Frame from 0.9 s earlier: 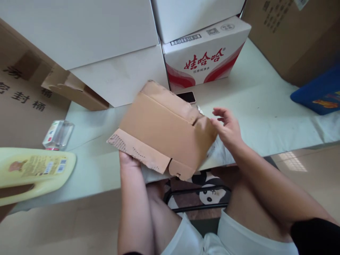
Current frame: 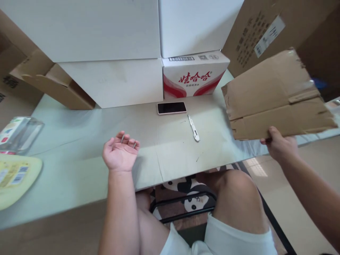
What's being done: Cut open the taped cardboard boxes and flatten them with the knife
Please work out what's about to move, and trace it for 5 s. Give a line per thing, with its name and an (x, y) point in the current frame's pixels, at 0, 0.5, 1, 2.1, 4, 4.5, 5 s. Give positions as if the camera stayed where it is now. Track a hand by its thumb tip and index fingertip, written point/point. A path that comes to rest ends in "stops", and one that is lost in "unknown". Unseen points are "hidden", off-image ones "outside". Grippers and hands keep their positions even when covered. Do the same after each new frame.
flattened brown cardboard box: (276, 99) (230, 83) stops
small taped brown cardboard box: (61, 86) (61, 86) (61, 86) (80, 140) (172, 128) (158, 144) (158, 144)
left hand: (113, 138)/(121, 134) (109, 136)/(117, 132) (85, 149)/(97, 139) (39, 177)/(43, 172) (142, 139)/(152, 147) (133, 135)/(131, 126) (142, 138)/(136, 130)
right hand: (262, 126)/(265, 130) (230, 109)/(230, 109) (178, 111)/(175, 109) (115, 150)/(106, 156) (185, 154)/(184, 132) (180, 154)/(173, 148) (184, 152)/(178, 143)

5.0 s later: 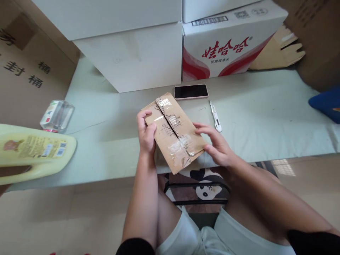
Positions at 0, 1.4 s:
white utility knife: (216, 117) (242, 150)
right hand: (203, 144)/(196, 133) (241, 167)/(235, 159)

